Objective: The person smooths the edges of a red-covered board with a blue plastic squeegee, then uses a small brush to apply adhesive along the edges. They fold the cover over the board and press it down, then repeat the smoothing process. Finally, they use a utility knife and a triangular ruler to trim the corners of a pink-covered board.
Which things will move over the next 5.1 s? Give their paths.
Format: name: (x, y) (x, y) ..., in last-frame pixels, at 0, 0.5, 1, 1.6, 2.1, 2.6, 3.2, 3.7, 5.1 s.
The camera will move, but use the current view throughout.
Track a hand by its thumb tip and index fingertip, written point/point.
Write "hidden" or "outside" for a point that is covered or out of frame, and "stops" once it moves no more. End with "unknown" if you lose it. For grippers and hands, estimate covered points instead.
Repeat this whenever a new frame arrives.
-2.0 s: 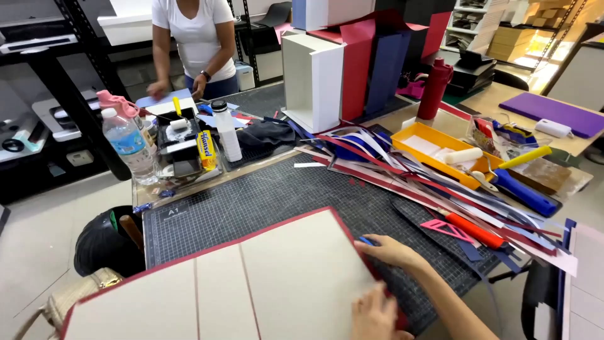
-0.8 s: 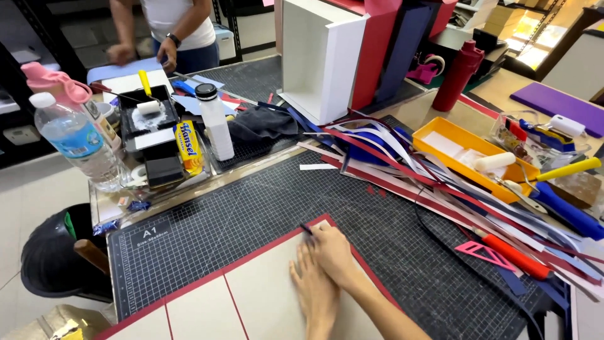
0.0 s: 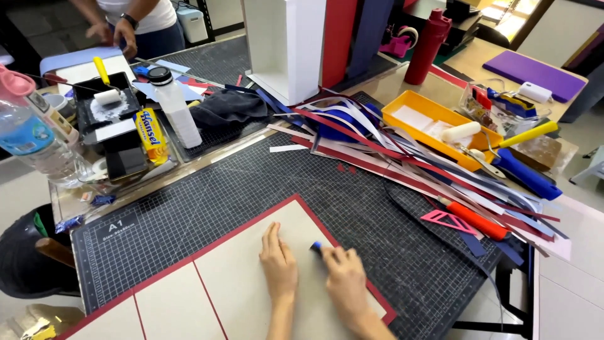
blue plastic squeegee: (317, 248) (331, 304) (364, 306) (373, 287) (386, 302) (390, 304) (393, 308) (403, 312) (341, 249)
left hand: (280, 243)/(277, 223) (285, 242)/(286, 229) (286, 244)/(288, 231) (294, 244)/(291, 231) (294, 242)/(291, 230) (295, 244)/(291, 232) (295, 244)/(292, 231) (295, 244)/(291, 231) (295, 243)/(287, 222)
right hand: (335, 267)/(324, 250) (356, 319)/(336, 303) (385, 309)/(369, 294) (372, 287)/(361, 276) (385, 308)/(373, 294) (389, 311)/(380, 300) (392, 312)/(386, 307) (401, 317)/(395, 310) (342, 253)/(333, 240)

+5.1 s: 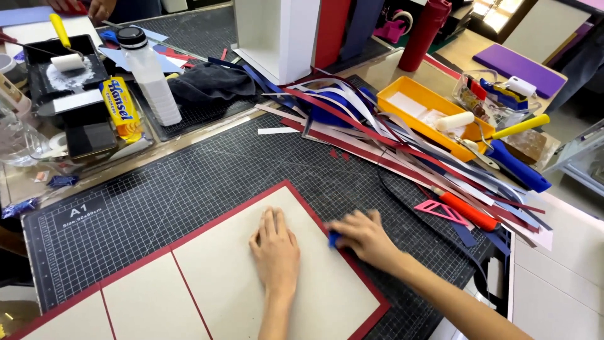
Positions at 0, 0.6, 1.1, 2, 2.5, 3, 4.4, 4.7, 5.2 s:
blue plastic squeegee: (335, 238) (367, 296) (310, 197) (299, 183) (304, 197) (298, 181) (278, 175) (289, 177) (270, 179)
left hand: (286, 232)/(278, 209) (286, 231)/(278, 209) (286, 232)/(277, 210) (285, 219)/(267, 200) (289, 176)/(246, 173) (278, 186)/(243, 167) (252, 187)/(248, 177) stops
right hand: (336, 242)/(327, 229) (373, 295)/(360, 286) (310, 200)/(303, 187) (298, 186)/(294, 174) (302, 204)/(300, 190) (296, 187)/(297, 171) (276, 181)/(272, 165) (285, 183)/(280, 165) (268, 185)/(267, 168)

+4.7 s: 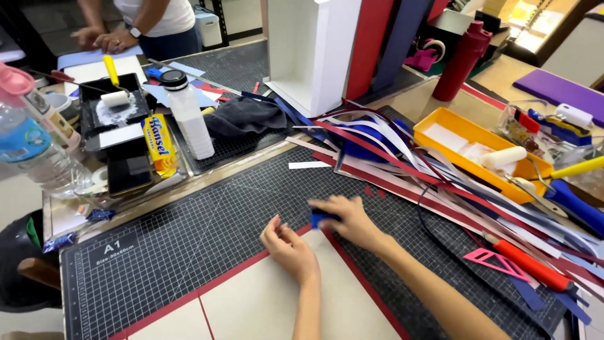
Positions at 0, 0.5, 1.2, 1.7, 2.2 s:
blue plastic squeegee: (322, 218) (301, 219) (309, 215) (340, 256) outside
left hand: (281, 228)/(277, 218) (281, 229)/(275, 218) (273, 227)/(263, 220) (276, 226)/(265, 217) (277, 230)/(269, 218)
right hand: (317, 226)/(311, 205) (298, 226)/(298, 207) (304, 218)/(303, 201) (341, 267)/(331, 245) outside

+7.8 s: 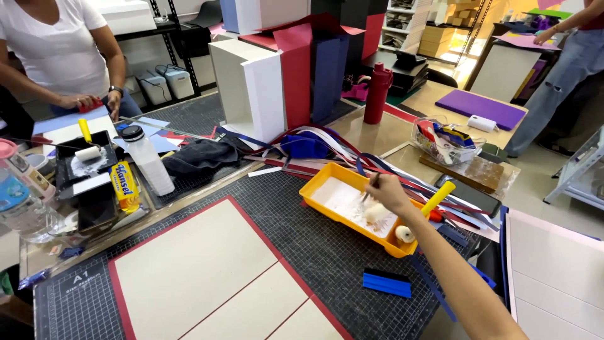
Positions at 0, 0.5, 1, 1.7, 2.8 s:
red-edged grey board: (247, 316) (234, 319) (218, 321) (219, 333) (228, 330)
small wooden glue brush: (371, 187) (410, 177) outside outside outside
right hand: (362, 188)/(368, 191) (399, 177)/(392, 180) outside outside outside

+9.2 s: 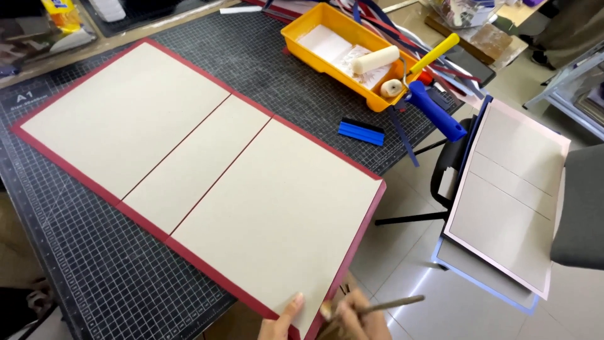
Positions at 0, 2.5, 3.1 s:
red-edged grey board: (198, 161) (172, 184) (176, 173)
small wooden glue brush: (370, 308) (393, 91) (393, 91)
left hand: (300, 297)/(297, 292) (301, 277)/(277, 248) (327, 260)/(299, 216)
right hand: (341, 308)/(340, 319) (376, 239)/(363, 245) (354, 251)/(359, 253)

